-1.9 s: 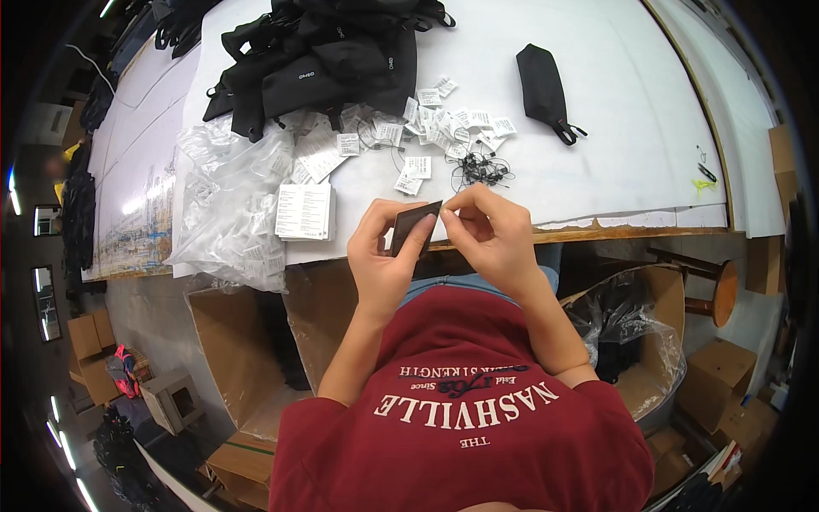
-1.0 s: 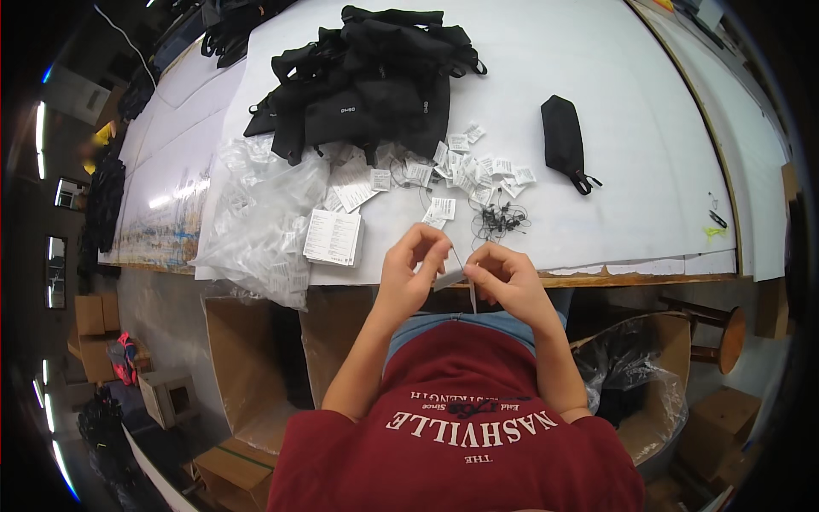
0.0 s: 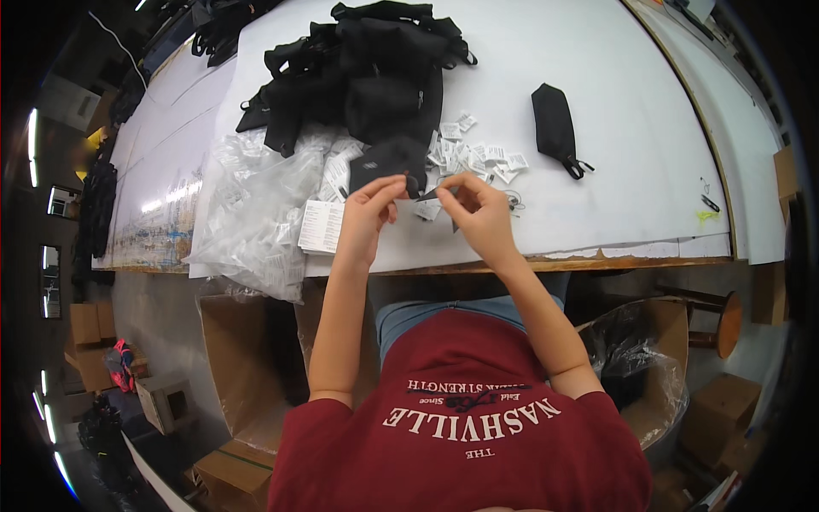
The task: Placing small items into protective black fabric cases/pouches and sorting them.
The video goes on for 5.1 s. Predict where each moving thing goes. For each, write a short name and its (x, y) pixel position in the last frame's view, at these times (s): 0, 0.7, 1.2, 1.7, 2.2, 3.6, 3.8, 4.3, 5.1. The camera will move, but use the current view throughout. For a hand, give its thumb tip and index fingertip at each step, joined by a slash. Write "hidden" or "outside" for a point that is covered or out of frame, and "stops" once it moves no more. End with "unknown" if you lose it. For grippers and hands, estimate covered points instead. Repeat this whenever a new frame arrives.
black fabric pouch: (386, 164) (384, 198) (382, 206) (388, 195) (397, 202) (403, 216) (395, 219) (413, 214) (431, 208)
black and white hang tag: (435, 196) (440, 230) (444, 254) (445, 253) (451, 256) (463, 294) (461, 292) (456, 288) (487, 270)
black tag string: (431, 191) (429, 240) (439, 239) (453, 231) (460, 238) hidden hidden hidden hidden
left hand: (399, 185)/(405, 177) (425, 247)/(425, 236) (398, 235)/(397, 233) (440, 235)/(442, 233) (451, 239)/(450, 241) (476, 286)/(468, 286) (483, 307)/(477, 301) (409, 240)/(412, 221) (416, 223)/(413, 212)
right hand: (441, 195)/(444, 195) (436, 247)/(435, 239) (456, 235)/(463, 235) (463, 218)/(465, 218) (463, 231)/(462, 217) (432, 229)/(436, 210) (421, 266)/(415, 222) (440, 235)/(438, 208) (468, 265)/(485, 228)

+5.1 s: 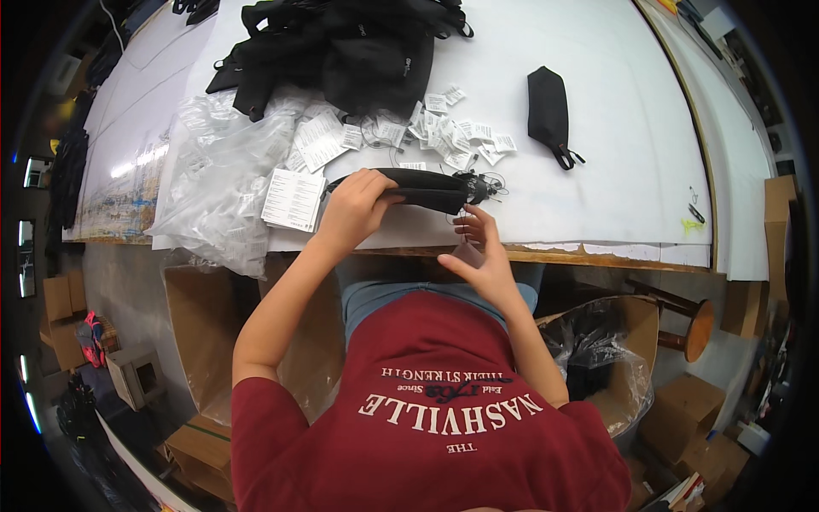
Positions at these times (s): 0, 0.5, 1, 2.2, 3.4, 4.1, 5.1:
black fabric pouch: (412, 188) (415, 191) (448, 224) (452, 283) (408, 190) (451, 226) (405, 183)
black and white hang tag: (466, 257) (489, 282) (606, 225) hidden hidden hidden hidden
black tag string: hidden (479, 235) (546, 232) hidden hidden hidden hidden
left hand: (393, 200)/(391, 189) (397, 195)/(396, 181) (411, 230)/(416, 223) (440, 263)/(435, 259) (403, 199)/(401, 177) (450, 229)/(445, 212) (373, 167)/(389, 158)
right hand: (446, 251)/(467, 212) (468, 273)/(483, 228) (612, 234)/(605, 236) (475, 307)/(484, 293) (455, 246)/(465, 223) (517, 197)/(497, 182) (503, 244)/(523, 226)

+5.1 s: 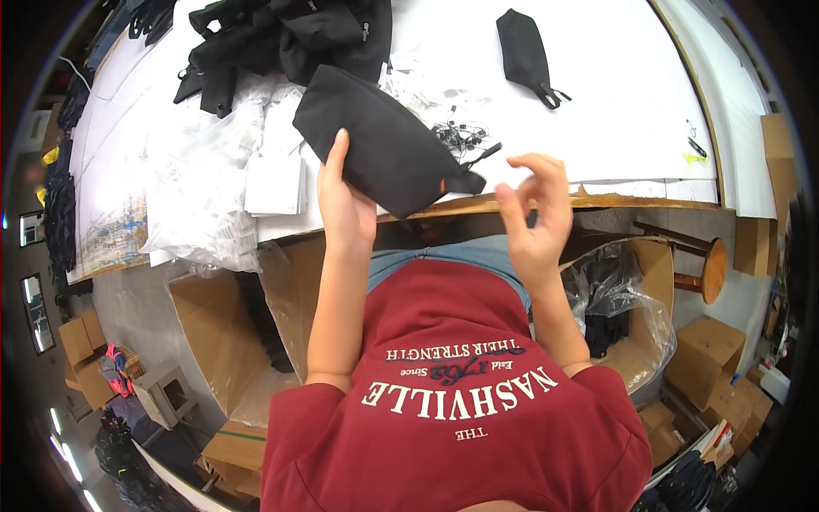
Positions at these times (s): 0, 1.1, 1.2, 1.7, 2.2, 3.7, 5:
black fabric pouch: (377, 143) (431, 193) (436, 193) (540, 36) (538, 48) hidden (535, 51)
black and white hang tag: hidden (275, 183) (275, 183) (275, 183) (274, 181) (346, 153) (387, 188)
black tag string: hidden hidden hidden hidden hidden (470, 42) (422, 153)
left hand: (339, 133)/(357, 122) (397, 187)/(387, 184) (408, 192)/(397, 182) (272, 174)/(261, 162) (272, 182)/(244, 176) (352, 145)/(350, 135) (399, 186)/(402, 161)
right hand: (490, 189)/(508, 166) (484, 187)/(485, 171) (484, 188)/(486, 170) (584, 67)/(584, 63) (544, 74)/(563, 70) outside (428, 159)/(435, 134)

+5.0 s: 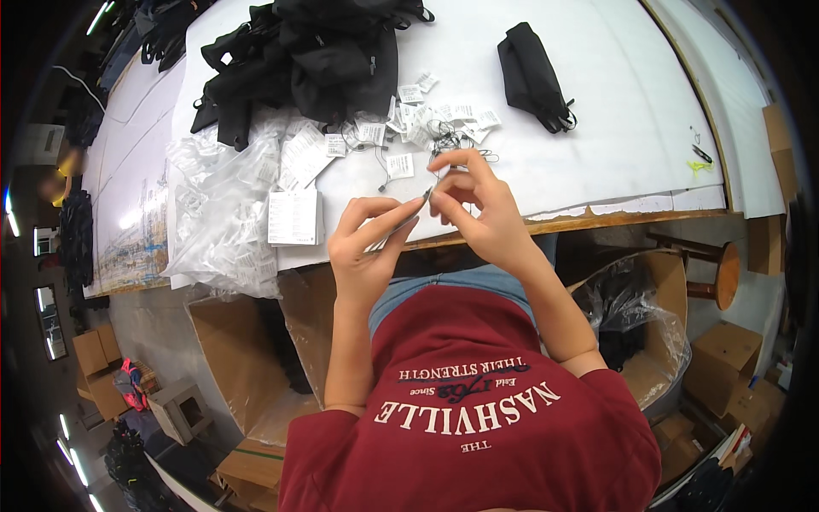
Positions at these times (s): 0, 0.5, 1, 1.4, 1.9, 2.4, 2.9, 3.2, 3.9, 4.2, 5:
black fabric pouch: (333, 79) (333, 79) (333, 79) (333, 79) (372, 170) (369, 177) (364, 176) (361, 177) (368, 181) stops
black and white hang tag: (399, 225) (416, 260) (425, 219) (436, 215) (418, 198) (433, 206) (426, 233) (434, 216) (430, 241) (431, 240) (437, 241)
black tag string: (430, 191) (428, 225) (437, 200) (445, 197) (407, 217) (415, 217) (411, 215) (405, 210) (424, 219) stops
left hand: (410, 222)/(412, 199) (415, 226)/(420, 219) (345, 134)/(337, 131) (345, 129)/(337, 128) (398, 216)/(400, 204) (379, 220)/(379, 213) (402, 218)/(401, 211) (394, 218)/(393, 212) (417, 229)/(417, 225) (417, 228)/(415, 226) (425, 228)/(420, 228)
right hand: (436, 196)/(442, 172) (436, 227)/(439, 219) (437, 218)/(439, 218) (449, 212)/(449, 210) (418, 220)/(416, 214) (451, 213)/(451, 199) (425, 236)/(422, 222) (420, 258)/(418, 243) (434, 214)/(430, 217) stops

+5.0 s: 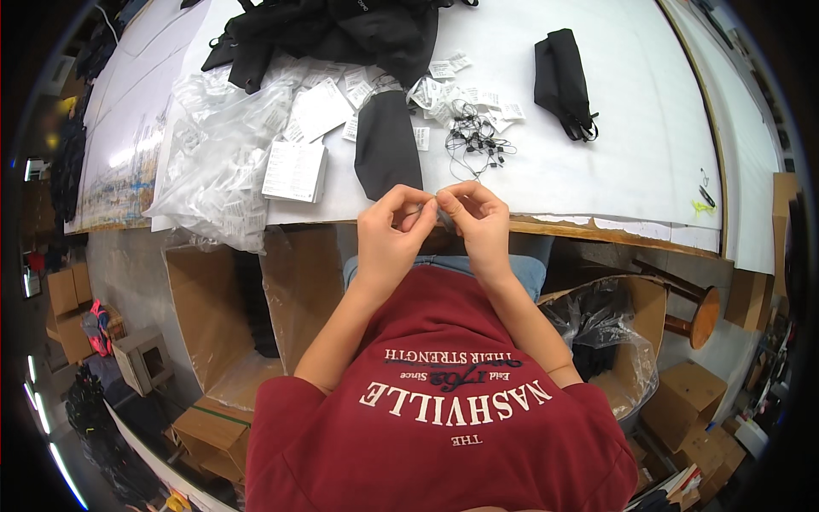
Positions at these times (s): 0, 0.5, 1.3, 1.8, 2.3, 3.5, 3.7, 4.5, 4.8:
black fabric pouch: (388, 143) (407, 156) (387, 165) (407, 159) (455, 255) (466, 244) (457, 244) (476, 189) (476, 181)
black and white hang tag: (444, 219) (480, 202) (451, 212) (473, 206) (581, 196) hidden hidden hidden hidden
black tag string: (435, 198) (474, 187) hidden hidden (536, 226) hidden hidden hidden hidden
white silica gel packet: hidden hidden hidden hidden hidden (421, 136) (421, 136) (496, 165) (486, 175)
left hand: (433, 203)/(428, 203) (382, 151)/(416, 131) (362, 161)/(366, 152) (383, 158)/(378, 148) (431, 286)/(423, 269) (449, 265)/(457, 248) (468, 177)/(456, 170) (465, 153)/(470, 143) (452, 163)/(461, 153)
right hand: (441, 193)/(440, 194) (494, 185)/(492, 186) (460, 233)/(454, 198) (480, 231)/(479, 192) (594, 193)/(578, 200) (479, 266)/(490, 262) (484, 282)/(494, 271) (511, 221)/(519, 213) (511, 218)/(518, 206)

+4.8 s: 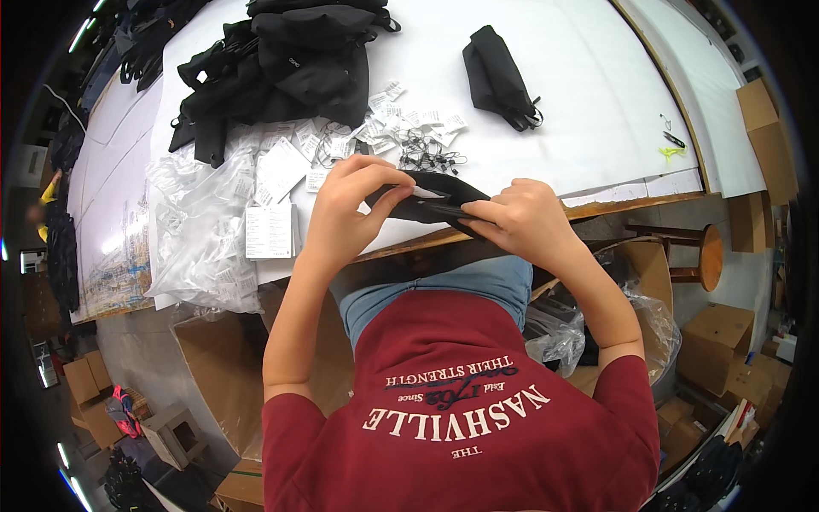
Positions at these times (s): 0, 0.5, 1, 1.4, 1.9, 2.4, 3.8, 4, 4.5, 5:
black fabric pouch: (433, 200) (402, 174) (404, 184) (435, 212) (385, 181) (409, 171) (516, 77) stops
black and white hang tag: (270, 232) (270, 232) (270, 232) (270, 232) (270, 232) (270, 232) (269, 227) (266, 229) (272, 218) (307, 213)
black tag string: hidden hidden hidden hidden hidden hidden hidden hidden (436, 193) (430, 76)
left hand: (400, 190)/(405, 179) (354, 198)/(346, 170) (405, 191)/(398, 174) (445, 221)/(435, 203) (373, 166)/(386, 161) (378, 186)/(408, 165) (269, 230)/(237, 222) (260, 229)/(237, 228) (254, 216)/(247, 213) (339, 211)/(313, 195)
right hand: (472, 224)/(475, 212) (456, 219)/(461, 205) (480, 201)/(476, 217) (480, 162)/(482, 152) (455, 239)/(451, 231) (436, 217)/(442, 188) (540, 87)/(550, 84) (457, 169)/(461, 161) (451, 206)/(446, 200) (443, 62)/(445, 58)

